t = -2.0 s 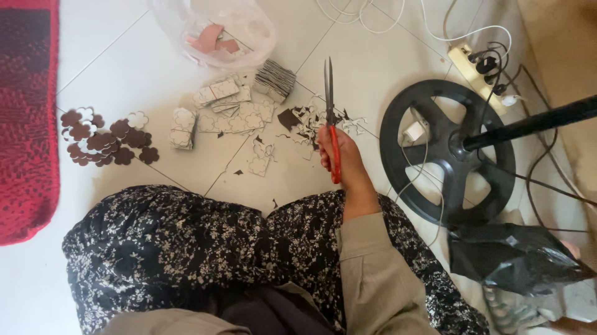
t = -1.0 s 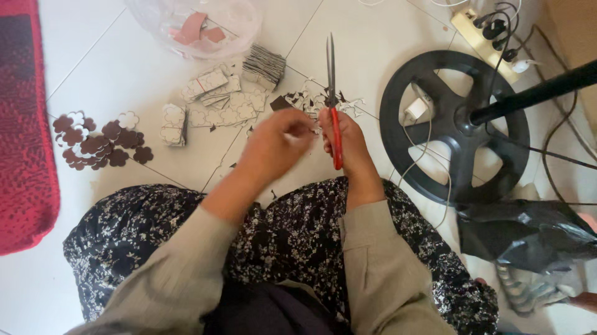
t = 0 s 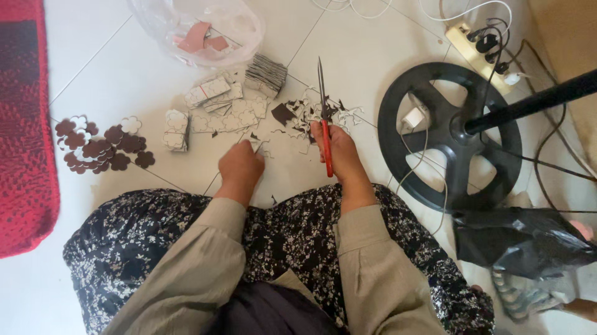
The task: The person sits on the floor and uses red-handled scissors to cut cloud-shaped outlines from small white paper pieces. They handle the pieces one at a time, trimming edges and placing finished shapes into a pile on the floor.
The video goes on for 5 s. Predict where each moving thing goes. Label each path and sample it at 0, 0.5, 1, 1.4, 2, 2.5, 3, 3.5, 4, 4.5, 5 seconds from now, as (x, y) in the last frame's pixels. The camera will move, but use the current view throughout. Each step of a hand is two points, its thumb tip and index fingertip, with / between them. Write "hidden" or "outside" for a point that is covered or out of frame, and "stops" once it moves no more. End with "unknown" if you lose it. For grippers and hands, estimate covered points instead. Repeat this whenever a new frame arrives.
red-handled scissors: (325, 116) (336, 111) (362, 109) (370, 108) (339, 111) (300, 121) (308, 116) (297, 116) (273, 134) (275, 138) (279, 137)
white and brown paper piece with flower outline: (283, 114) (283, 114) (283, 114) (280, 118) (263, 151) (255, 110) (275, 124) (245, 117) (244, 99) (251, 103) (253, 102)
white paper offcut: (258, 147) (270, 142) hidden hidden hidden hidden hidden hidden hidden hidden hidden
left hand: (255, 148)/(250, 147) (270, 146)/(264, 145) (296, 133)/(292, 128) (280, 121)/(274, 114) (262, 154)/(261, 146) (248, 117)/(245, 108) (261, 135)/(263, 130) (244, 123)/(238, 113) (244, 108)/(239, 107) (253, 112)/(248, 114) (254, 110)/(251, 111)
right hand: (312, 122)/(313, 136) (326, 118)/(323, 136) (352, 114)/(341, 131) (361, 114)/(348, 128) (328, 116)/(324, 133) (293, 129)/(291, 141) (281, 135)/(291, 129) (279, 135)/(286, 132) (264, 149)/(261, 153) (265, 151)/(262, 154) (268, 148)/(266, 153)

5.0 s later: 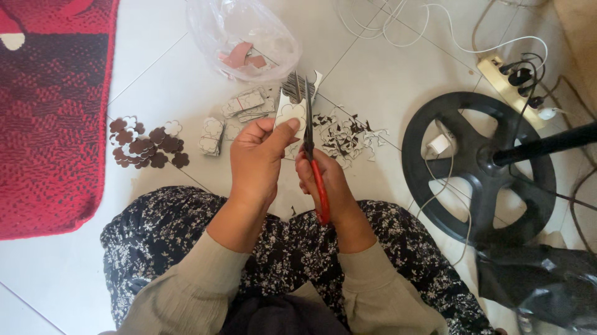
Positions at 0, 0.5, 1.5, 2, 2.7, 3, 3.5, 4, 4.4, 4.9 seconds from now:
red-handled scissors: (310, 150) (311, 152) (311, 159) (309, 162) (302, 169) (293, 169) (284, 174) (291, 175) (306, 170) (315, 167)
white and brown paper piece with flower outline: (291, 115) (291, 116) (287, 122) (284, 126) (279, 146) (277, 148) (278, 153) (273, 155) (290, 156) (299, 156)
left hand: (291, 123)/(288, 124) (292, 123)/(287, 124) (289, 128)/(283, 129) (286, 132)/(281, 131) (282, 151)/(281, 149) (280, 152)/(279, 147) (277, 156)/(277, 152) (276, 158)/(273, 157) (290, 159)/(291, 159) (303, 157)/(300, 160)
right hand: (299, 159)/(295, 164) (301, 163)/(298, 165) (301, 175)/(300, 174) (301, 182)/(303, 180) (296, 185)/(297, 187) (289, 184)/(290, 189) (281, 187)/(278, 190) (286, 194)/(283, 189) (300, 192)/(287, 177) (307, 187)/(298, 181)

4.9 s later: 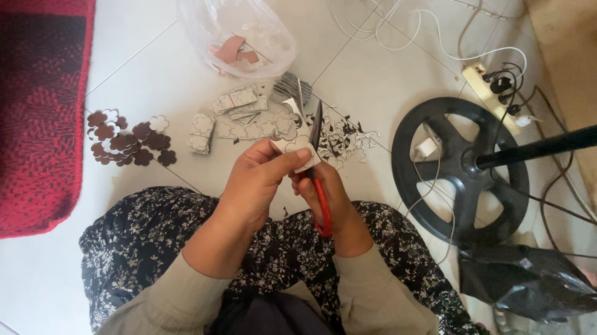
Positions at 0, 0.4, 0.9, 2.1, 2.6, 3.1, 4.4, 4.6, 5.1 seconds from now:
red-handled scissors: (312, 163) (312, 160) (313, 160) (315, 158) (317, 160) (318, 159) (328, 150) stops
white and brown paper piece with flower outline: (298, 152) (300, 150) (295, 147) (294, 139) (293, 138) (293, 133) (311, 106) (308, 107) (306, 107)
left hand: (302, 153)/(299, 156) (304, 150)/(304, 148) (299, 148)/(299, 147) (296, 141)/(290, 143) (294, 139)/(293, 137) (294, 136)/(294, 133) (315, 118)/(317, 116) (313, 117)/(315, 114) (310, 116)/(313, 112)
right hand: (306, 184)/(293, 177) (298, 176)/(292, 165) (299, 179)/(297, 171) (304, 180)/(304, 178) (309, 182)/(311, 181) (308, 180)/(315, 183) (315, 159)/(311, 164) stops

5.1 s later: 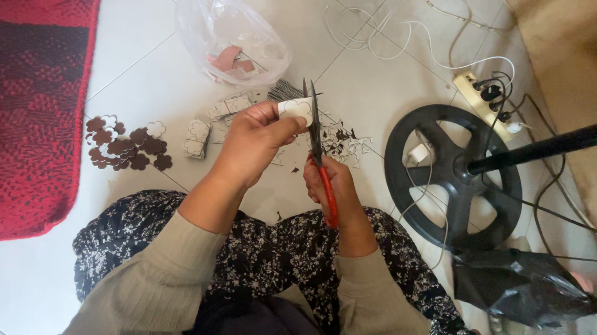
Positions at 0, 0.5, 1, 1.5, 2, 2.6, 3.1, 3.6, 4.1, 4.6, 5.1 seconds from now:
white and brown paper piece with flower outline: (296, 112) (300, 107) (307, 108) (310, 111) (306, 109) (303, 109) (305, 108) (302, 107) (301, 109) (306, 116) (306, 115)
left hand: (300, 120)/(303, 117) (305, 119)/(308, 113) (307, 122)/(311, 120) (310, 124)/(312, 126) (307, 123)/(311, 123) (304, 119)/(301, 127) (305, 119)/(304, 126) (302, 117)/(301, 126) (302, 118)/(301, 125) (305, 128)/(306, 134) (305, 126)/(307, 131)

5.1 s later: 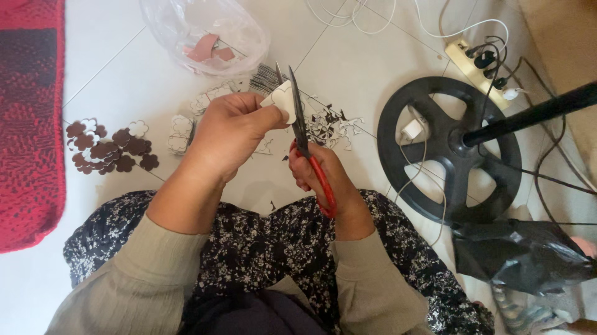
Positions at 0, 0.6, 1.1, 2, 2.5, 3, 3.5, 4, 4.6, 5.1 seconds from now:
white and brown paper piece with flower outline: (281, 102) (275, 111) (281, 124) (295, 126) (298, 130) (292, 128) (286, 126) (281, 122) (276, 120) (272, 117)
left hand: (281, 113)/(284, 119) (278, 116)/(275, 110) (281, 126)/(278, 120) (294, 130)/(290, 132) (299, 134)/(292, 135) (290, 125)/(294, 125) (288, 123)/(292, 125) (288, 120)/(289, 126) (284, 120)/(285, 121) (280, 118)/(281, 121)
right hand: (295, 156)/(292, 166) (297, 167)/(285, 171) (299, 168)/(281, 156) (299, 163)/(282, 150) (296, 159)/(292, 157) (294, 162)/(291, 161) (293, 163)/(293, 165) (295, 164)/(295, 167) stops

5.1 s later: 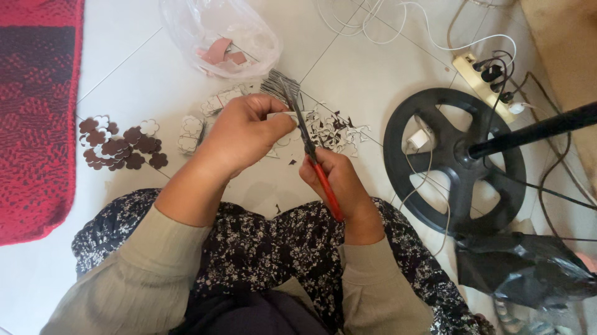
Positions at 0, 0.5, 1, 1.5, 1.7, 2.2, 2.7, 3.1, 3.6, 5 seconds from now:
red-handled scissors: (310, 149) (317, 140) (318, 141) (315, 141) (315, 141) (320, 138) (317, 139) stops
white and brown paper piece with flower outline: (284, 118) (297, 104) (297, 106) (292, 105) (291, 103) (301, 97) stops
left hand: (292, 120)/(292, 123) (306, 108)/(310, 108) (306, 110)/(309, 115) (301, 110)/(303, 114) (301, 110)/(302, 115) (308, 114)/(310, 109) (307, 110)/(312, 107) (305, 109)/(310, 105) (303, 109)/(309, 103) (302, 113)/(307, 112)
right hand: (299, 165)/(306, 172) (304, 152)/(304, 158) (308, 150)/(303, 155) (305, 152)/(301, 156) (305, 153)/(302, 156) (306, 148)/(304, 154) stops

